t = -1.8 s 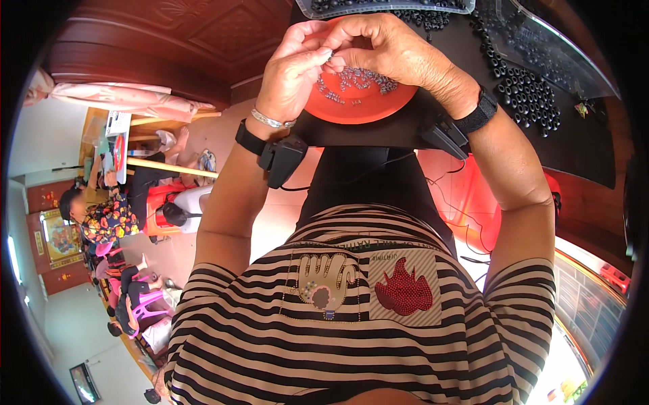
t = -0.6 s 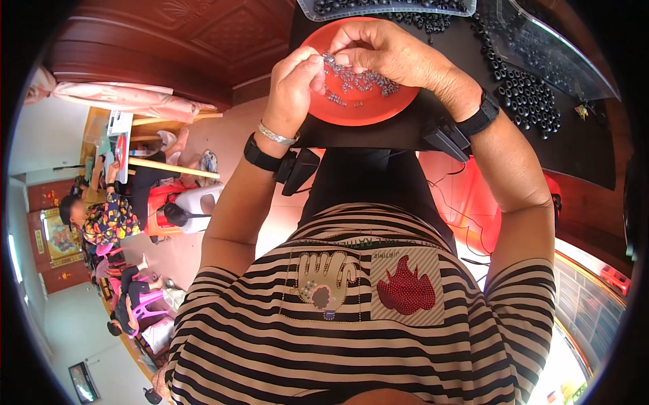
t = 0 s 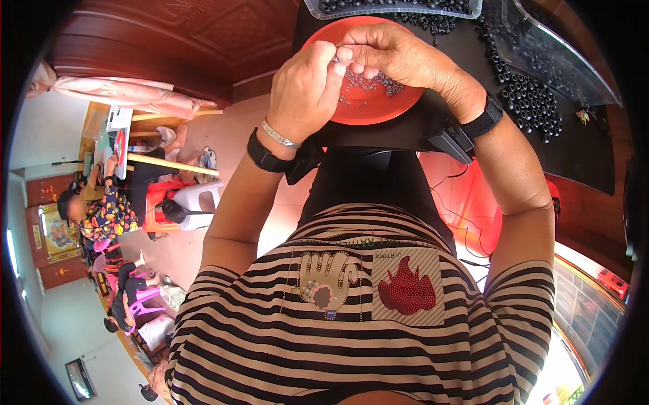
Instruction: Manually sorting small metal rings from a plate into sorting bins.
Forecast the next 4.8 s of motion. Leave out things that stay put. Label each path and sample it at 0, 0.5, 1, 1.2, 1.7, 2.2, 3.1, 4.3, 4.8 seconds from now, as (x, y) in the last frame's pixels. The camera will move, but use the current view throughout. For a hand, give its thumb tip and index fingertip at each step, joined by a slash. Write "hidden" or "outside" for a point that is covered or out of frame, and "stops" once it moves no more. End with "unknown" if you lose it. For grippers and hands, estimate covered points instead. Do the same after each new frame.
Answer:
small cluster of metal rings: (337, 57) (336, 53) (331, 56) (335, 59) (343, 63) (351, 67) (342, 55) (337, 55) (347, 46)
left hand: (340, 62)/(333, 56) (331, 53)/(329, 72) (318, 56)/(326, 78) (317, 64)/(318, 74) (358, 94)/(359, 86) (345, 81)/(343, 74) (349, 62)/(339, 57) (326, 54)/(335, 72) (297, 63)/(308, 75)
right hand: (339, 58)/(344, 66) (335, 56)/(345, 65) (347, 57)/(345, 50) (344, 60)/(341, 53) (385, 84)/(381, 74) (359, 66)/(359, 59) (344, 51)/(351, 72) (342, 62)/(343, 69) (350, 50)/(356, 54)

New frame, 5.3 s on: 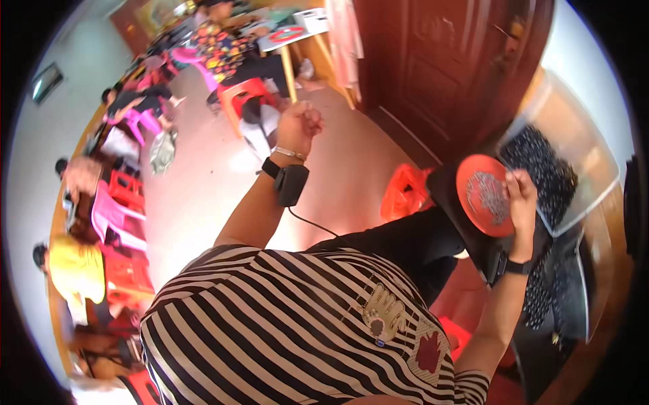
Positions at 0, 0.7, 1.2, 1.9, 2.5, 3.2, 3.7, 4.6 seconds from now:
left hand: (305, 102)/(309, 106) (262, 142)/(266, 145) (386, 143)/(390, 149) (510, 180)/(512, 176) (502, 175)/(493, 183) (499, 174)/(493, 180) (498, 177)/(490, 184) (476, 186)/(476, 181)
right hand: (507, 174)/(506, 182) (525, 183)/(523, 188) (522, 201)/(519, 209) (502, 177)/(495, 180) (501, 185)/(497, 186) (498, 184)/(496, 187) (498, 185)/(494, 186) (489, 225)/(493, 221)

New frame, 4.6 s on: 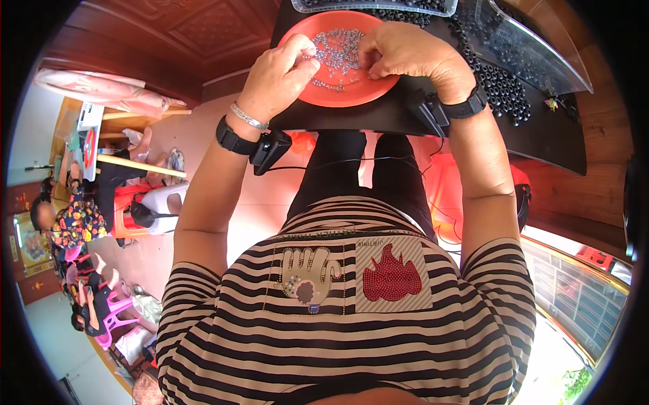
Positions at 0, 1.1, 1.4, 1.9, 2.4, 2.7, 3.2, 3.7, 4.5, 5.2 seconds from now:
small cluster of metal rings: hidden (330, 38) (337, 38) (335, 44) (333, 50) (332, 53) (330, 45) (331, 46) (323, 44) hidden
left hand: (313, 61)/(308, 56) (311, 30)/(319, 45) (308, 31)/(312, 46) (318, 56)/(316, 56) (320, 59)/(319, 63) (322, 61)/(320, 61) (335, 53)/(328, 55) (323, 55)/(320, 52) (319, 49)/(318, 55) (336, 75)/(333, 73)
right hand: (371, 74)/(371, 64) (339, 35)/(332, 34) (341, 47)/(341, 45) (363, 79)/(360, 70) (350, 83)/(346, 76) (342, 59)/(335, 52) (338, 49)/(332, 43) (337, 49)/(334, 38) (330, 53)/(330, 43) (371, 68)/(366, 59)

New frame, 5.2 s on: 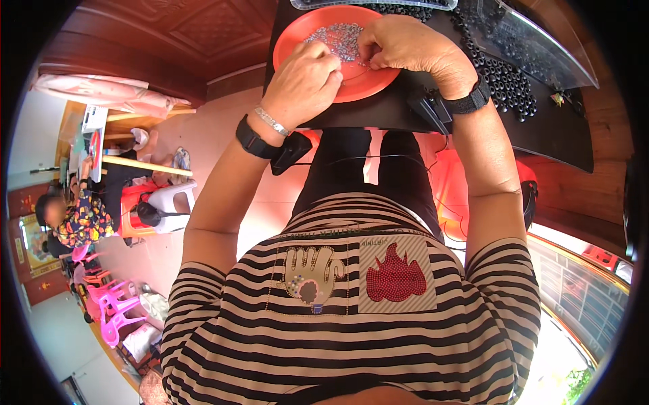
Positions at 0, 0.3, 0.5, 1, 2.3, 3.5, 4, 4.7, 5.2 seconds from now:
left hand: (337, 72)/(334, 70) (326, 79)/(325, 78) (325, 77)/(324, 76) (312, 82)/(314, 78) (328, 45)/(319, 41) (310, 42)/(315, 56) (305, 38)/(313, 48) (306, 39)/(313, 50) (317, 44)/(316, 51)
right hand: (373, 64)/(367, 54) (356, 64)/(348, 52) (356, 59)/(346, 50) (363, 61)/(356, 52) (329, 41)/(332, 38) (334, 56)/(331, 46) (328, 57)/(329, 48) (331, 56)/(332, 49) (324, 40)/(328, 51)

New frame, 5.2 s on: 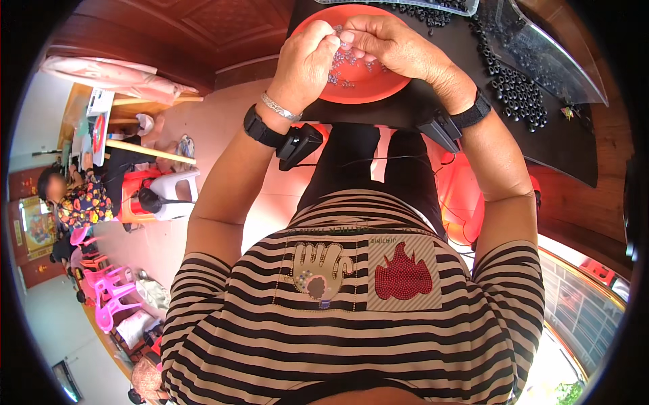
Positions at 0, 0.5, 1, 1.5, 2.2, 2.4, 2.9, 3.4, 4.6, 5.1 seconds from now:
small cluster of metal rings: (339, 34) (339, 32) (340, 35) (340, 39) (365, 49) (371, 51) (386, 58) (352, 51) (344, 49) (345, 52)
left hand: (336, 39)/(333, 46) (327, 37)/(329, 45) (342, 43)/(333, 44) (331, 31)/(334, 51) (344, 104)/(344, 100) (339, 105)/(342, 100) (311, 83)/(322, 75) (351, 60)/(343, 56) (333, 47)/(337, 57) (335, 40)/(341, 61)
right hand: (342, 35)/(345, 47) (346, 33)/(349, 40) (347, 40)/(347, 51) (345, 43)/(346, 42) (407, 66)/(406, 58) (399, 69)/(401, 60) (394, 64)/(389, 54) (357, 50)/(354, 47) (348, 55)/(351, 55) (352, 55)/(355, 50)

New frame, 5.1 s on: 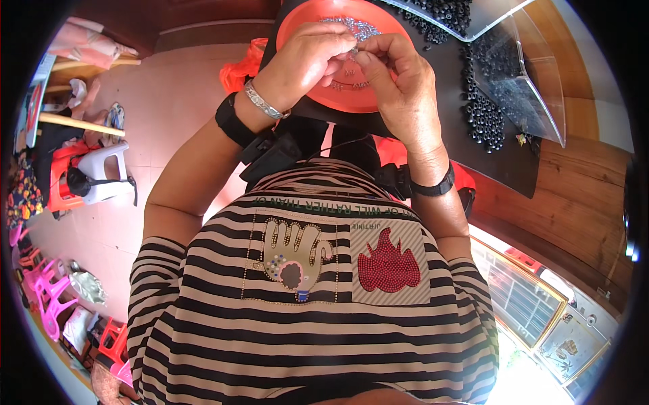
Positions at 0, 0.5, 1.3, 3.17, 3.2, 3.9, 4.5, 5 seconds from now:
small cluster of metal rings: (355, 51) (370, 46) (369, 53) (372, 51) (372, 51) (375, 62) (370, 71) (367, 55)
left hand: (352, 36)/(349, 58) (366, 53)/(361, 47) (361, 44)/(359, 61) (368, 66)/(360, 54) (367, 65)/(357, 56) (335, 56)/(326, 55) (312, 106)/(323, 98) (319, 74)/(323, 69)
right hand: (361, 55)/(363, 50) (375, 51)/(362, 54) (375, 59)/(374, 50) (376, 52)/(359, 69) (375, 54)/(358, 70) (384, 70)/(385, 51) (379, 73)/(376, 60) (372, 63)/(362, 51)

